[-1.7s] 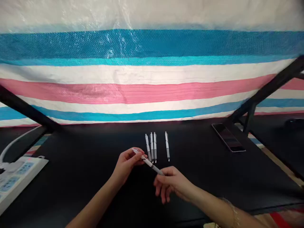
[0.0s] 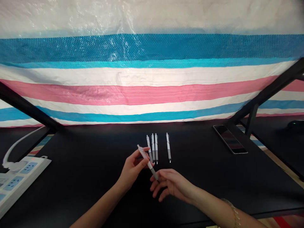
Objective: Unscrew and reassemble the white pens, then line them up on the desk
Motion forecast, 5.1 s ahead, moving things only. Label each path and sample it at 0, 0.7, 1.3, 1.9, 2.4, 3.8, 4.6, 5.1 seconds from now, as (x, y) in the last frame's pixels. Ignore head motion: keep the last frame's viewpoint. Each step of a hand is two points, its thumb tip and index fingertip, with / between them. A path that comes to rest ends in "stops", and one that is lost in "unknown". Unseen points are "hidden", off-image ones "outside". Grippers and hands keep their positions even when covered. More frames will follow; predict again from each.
white pen with gray grip: (149, 163) (146, 164) (146, 165) (148, 149) stops
white pen with gray grip: (169, 148) (169, 148) (169, 148) (169, 148) (169, 147) (150, 166) (150, 171) (150, 172)
left hand: (149, 158)/(150, 149) (147, 155)/(143, 144) (148, 156)/(143, 145) (145, 144)/(141, 135) (145, 152)/(145, 145) (144, 154)/(146, 153) (145, 156)/(146, 156) (145, 156)/(146, 156)
right hand: (160, 170)/(153, 181) (161, 171)/(152, 178) (160, 172)/(152, 178) (162, 169)/(158, 173) (170, 156)/(176, 162) (159, 171)/(153, 187) (157, 180)/(155, 190) (157, 182)/(156, 189)

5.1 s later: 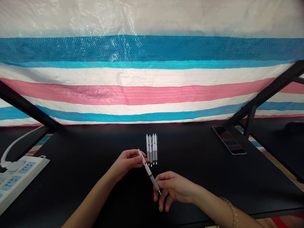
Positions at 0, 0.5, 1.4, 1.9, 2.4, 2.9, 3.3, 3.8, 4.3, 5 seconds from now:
white pen with gray grip: (149, 172) (149, 172) (147, 166) (149, 170) (148, 172) (147, 169) stops
left hand: (144, 156)/(146, 156) (144, 157)/(145, 156) (135, 145)/(136, 146) (141, 152)/(142, 152) (145, 163)/(145, 161) (143, 161)/(143, 159) (143, 162)/(143, 159) (143, 163)/(143, 160) (145, 161)/(144, 159) (146, 154)/(144, 146)
right hand: (156, 182)/(155, 189) (157, 184)/(154, 189) (158, 196)/(161, 188) (157, 194)/(161, 186) (155, 187)/(158, 191) (155, 185)/(156, 189) (157, 176)/(152, 188) (156, 187)/(156, 183) (157, 180)/(155, 187) (158, 179)/(152, 177)

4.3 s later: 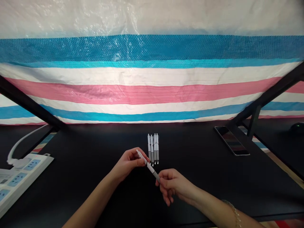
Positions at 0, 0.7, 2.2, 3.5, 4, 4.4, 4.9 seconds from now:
white pen with gray grip: (149, 148) (149, 148) (149, 148) (158, 160) stops
white pen with gray grip: (150, 167) (148, 168) (147, 149) (154, 156) (155, 159) stops
white pen with gray grip: (152, 149) (152, 149) (152, 149) (161, 158) stops
white pen with gray grip: (155, 148) (155, 148) (155, 148) (164, 158) stops
white pen with gray grip: (157, 148) (157, 148) (157, 148) (166, 158) stops
left hand: (147, 160)/(146, 159) (148, 153)/(146, 146) (147, 154)/(147, 141) (164, 177)/(167, 163) (153, 163)/(152, 156) (149, 161)/(148, 154) (145, 159)/(147, 154)
right hand: (158, 179)/(157, 186) (160, 178)/(153, 176) (165, 164)/(162, 162) unknown

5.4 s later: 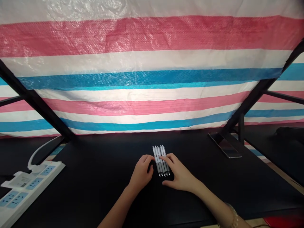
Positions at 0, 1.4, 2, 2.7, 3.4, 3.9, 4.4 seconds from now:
white pen with gray grip: (159, 161) (163, 153) stops
white pen with gray grip: (156, 161) (160, 154) (158, 162) (157, 163) (158, 164) (156, 162) (159, 163)
white pen with gray grip: (161, 161) (165, 154) stops
white pen with gray grip: (163, 160) (168, 153) stops
white pen with gray grip: (166, 160) (170, 153) stops
left hand: (151, 166)/(157, 161) (154, 160)/(158, 156) (157, 150)/(157, 156) (158, 154)/(161, 155) (158, 154)/(160, 155) (156, 153)/(157, 153) (160, 156)/(162, 158)
right hand: (165, 183)/(161, 158) (166, 171)/(159, 169) (162, 173)/(157, 174) (161, 174)/(153, 178) (160, 176)/(160, 183) (161, 177)/(163, 186) (163, 180)/(166, 183)

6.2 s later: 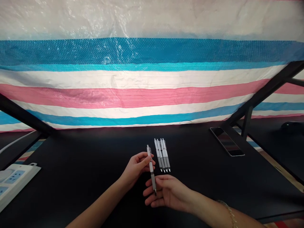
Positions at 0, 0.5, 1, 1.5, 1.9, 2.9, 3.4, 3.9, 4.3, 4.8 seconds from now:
left hand: (152, 156)/(154, 157) (149, 152)/(150, 153) (143, 149)/(145, 149) (152, 159)/(154, 161) (150, 157)/(152, 158) (151, 157)/(153, 158) (151, 159)/(152, 160) (152, 159)/(150, 148) (151, 156)/(147, 145) (152, 156)/(148, 146)
right hand: (156, 178)/(148, 186) (153, 195)/(156, 194) (153, 198)/(157, 195) (154, 184)/(154, 192) (155, 182)/(152, 189) (156, 177)/(150, 185) (154, 182)/(152, 190) (158, 188)/(148, 182) (159, 188)/(148, 183) (158, 191)/(147, 185)

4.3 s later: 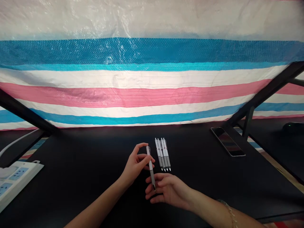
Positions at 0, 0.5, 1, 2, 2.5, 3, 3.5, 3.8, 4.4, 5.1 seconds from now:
white pen with gray grip: (159, 155) (159, 155) (159, 155) (153, 161) (152, 169) (153, 169) (152, 169) stops
white pen with gray grip: (151, 168) (152, 167) (153, 155) (154, 152) stops
left hand: (152, 155)/(148, 144) (152, 155)/(149, 145) (154, 145)/(153, 135) (148, 152)/(150, 149) (151, 155)/(154, 155) stops
right hand: (160, 187)/(148, 182) (159, 189)/(148, 183) (165, 177)/(158, 172) (167, 183)/(160, 185) (157, 178)/(150, 185) (154, 187)/(157, 191) (158, 183)/(153, 185) (157, 184)/(152, 186) (157, 184)/(153, 185) (156, 197)/(158, 192)

